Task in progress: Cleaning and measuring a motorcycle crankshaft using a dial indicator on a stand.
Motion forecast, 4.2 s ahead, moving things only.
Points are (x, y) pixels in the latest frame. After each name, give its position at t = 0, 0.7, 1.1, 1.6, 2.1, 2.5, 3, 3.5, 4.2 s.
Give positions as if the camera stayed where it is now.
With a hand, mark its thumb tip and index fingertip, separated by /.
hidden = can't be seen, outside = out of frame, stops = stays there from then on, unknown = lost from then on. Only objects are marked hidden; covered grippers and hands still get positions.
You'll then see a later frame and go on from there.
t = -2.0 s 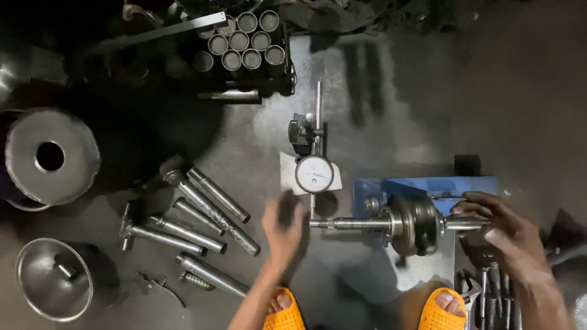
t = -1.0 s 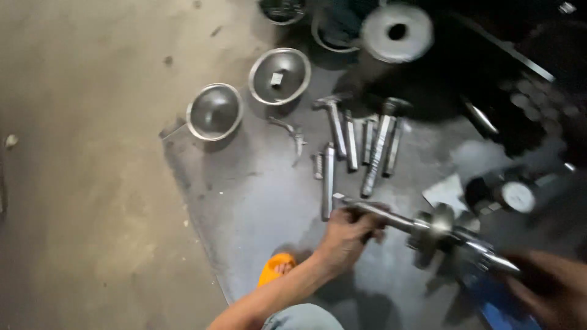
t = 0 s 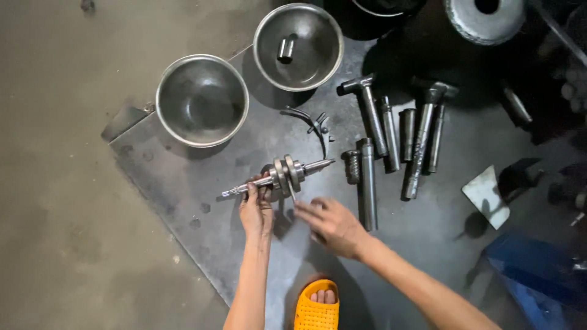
motorcycle crankshaft: (285, 176) (287, 175) (287, 175) (287, 175) (287, 175) (287, 175) (287, 175) (287, 175) (278, 192)
short ribbed steel punch: (352, 167) (345, 183) (311, 248) (254, 183) (284, 167) (288, 169) (302, 189) (351, 182) (351, 182)
short tapered steel rod: (408, 135) (408, 135) (408, 135) (409, 126) (346, 174) (474, 184) (395, 177) (405, 144) (404, 151)
left hand: (249, 184)/(252, 180) (309, 225)/(314, 219) (305, 228)/(314, 233) (274, 188)/(264, 177) (296, 174)/(288, 159) (290, 177)/(286, 159) (310, 190)/(305, 174) (331, 207)/(333, 200) (230, 202)/(236, 197)
right hand: (313, 225)/(294, 208) (342, 195)/(351, 203) (423, 155)/(424, 151) (404, 130)/(413, 135) (360, 178)/(347, 198) (405, 212)/(382, 184) (384, 188)/(394, 185) (379, 167)/(391, 156) (329, 190)/(331, 189)

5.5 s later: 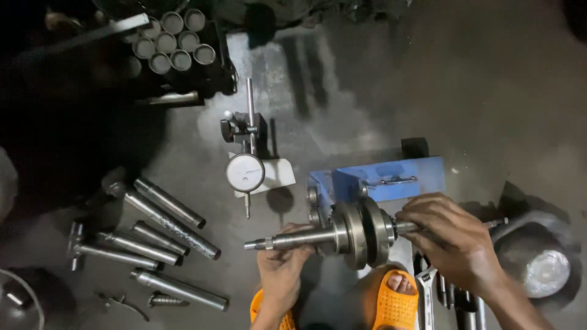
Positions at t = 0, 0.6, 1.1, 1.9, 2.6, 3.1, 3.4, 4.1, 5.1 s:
motorcycle crankshaft: (362, 234) (350, 218) (350, 216) (358, 214) (357, 214) (355, 213) (357, 213) (360, 211) (369, 214)
left hand: (313, 248)/(311, 232) (306, 232)/(305, 217) (307, 230)/(306, 217) (336, 238)/(323, 208) (336, 238)/(315, 195) (325, 242)/(309, 200) (241, 184)/(224, 159) (245, 141)/(239, 111) (241, 148)/(235, 112)
right hand: (405, 240)/(401, 219) (392, 225)/(386, 205) (392, 225)/(385, 203) (411, 212)/(413, 206) (407, 215)/(408, 205) (408, 202)/(413, 206) (404, 222)/(404, 195) (414, 205)/(407, 198) (417, 208)/(419, 204)

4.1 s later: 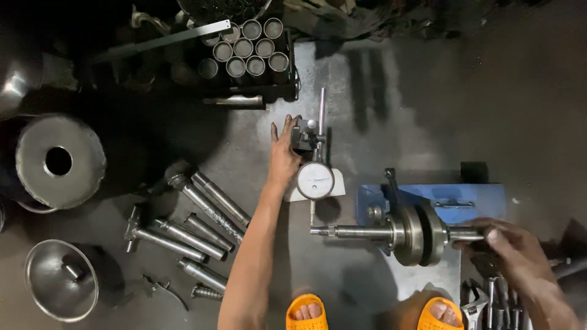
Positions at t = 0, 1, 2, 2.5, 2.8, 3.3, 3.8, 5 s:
left hand: (301, 149)/(300, 118) (296, 154)/(297, 119) stops
right hand: (483, 235)/(471, 226) (480, 238)/(480, 234) (479, 253)/(478, 226) (476, 237)/(482, 235) (476, 248)/(475, 223) (479, 239)/(481, 231) (486, 232)/(470, 223) (481, 246)/(479, 231)

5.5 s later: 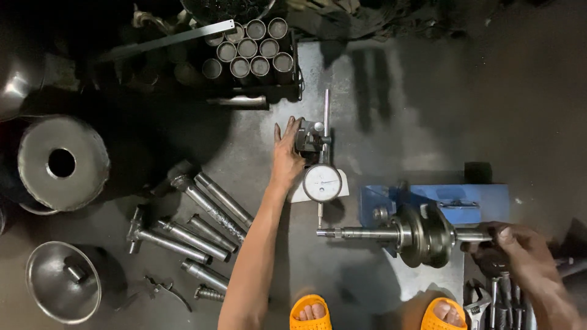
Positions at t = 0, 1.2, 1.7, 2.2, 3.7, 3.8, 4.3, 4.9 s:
motorcycle crankshaft: (424, 236) (421, 234) (419, 237) outside outside outside stops
short ribbed steel punch: (209, 293) (209, 293) (209, 293) hidden (221, 286) (218, 288) outside outside
short tapered steel rod: (213, 233) (213, 233) (213, 233) (213, 233) (213, 233) (213, 233) (213, 233) (228, 214)
left hand: (301, 154)/(303, 120) (362, 254)/(354, 242) (367, 242)/(369, 248) outside outside outside outside outside
right hand: (491, 233)/(487, 231) (495, 242)/(475, 208) (472, 248)/(469, 228) (305, 303)/(290, 300) (227, 319)/(211, 306) (225, 321)/(208, 310) outside/(224, 322) (226, 221)/(237, 210)

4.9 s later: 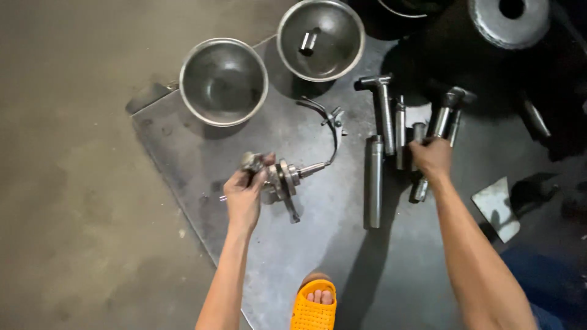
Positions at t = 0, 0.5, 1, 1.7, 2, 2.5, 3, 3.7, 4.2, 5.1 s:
motorcycle crankshaft: (281, 181) (281, 181) (281, 181) (281, 181) (281, 182) (276, 195) outside outside (563, 320) (560, 320)
short ribbed steel punch: (251, 165) (281, 185) (289, 184) (365, 177) stops
short tapered steel rod: (418, 142) (349, 171) (310, 193) (412, 166) (399, 154) stops
left hand: (273, 172)/(266, 165) (286, 188)/(285, 174) (287, 189)/(283, 169) (348, 207)/(346, 197) (259, 206)/(266, 200) (239, 206)/(244, 201) unknown
right hand: (417, 144)/(425, 148) (363, 173)/(354, 199) (309, 206)/(320, 212) (403, 169)/(418, 163) (332, 172)/(325, 155) (346, 208)/(347, 203) outside outside outside outside

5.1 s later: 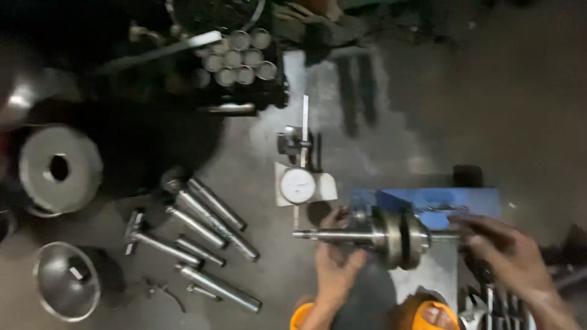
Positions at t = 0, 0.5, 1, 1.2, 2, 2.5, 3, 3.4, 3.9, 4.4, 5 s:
motorcycle crankshaft: (399, 237) (403, 237) (402, 236) (401, 236) (400, 236) (400, 237) (398, 237) (394, 235) (394, 241) outside (415, 265)
left hand: (365, 254)/(344, 216) (381, 258)/(358, 209) (379, 259)/(357, 208) (379, 259)/(357, 206) (377, 259)/(355, 209) (377, 261)/(354, 207) (377, 260)/(353, 207) (348, 241)/(337, 218) (333, 246)/(326, 219) (353, 247)/(377, 243) (355, 263)/(360, 232)
right hand: (470, 247)/(460, 218) (468, 236)/(465, 237) (469, 250)/(465, 223) (461, 236)/(464, 232) (457, 244)/(461, 230) (457, 238)/(460, 236) (453, 256)/(454, 228) (431, 187)/(415, 177) (401, 209)/(399, 195) outside (479, 291)/(469, 263)

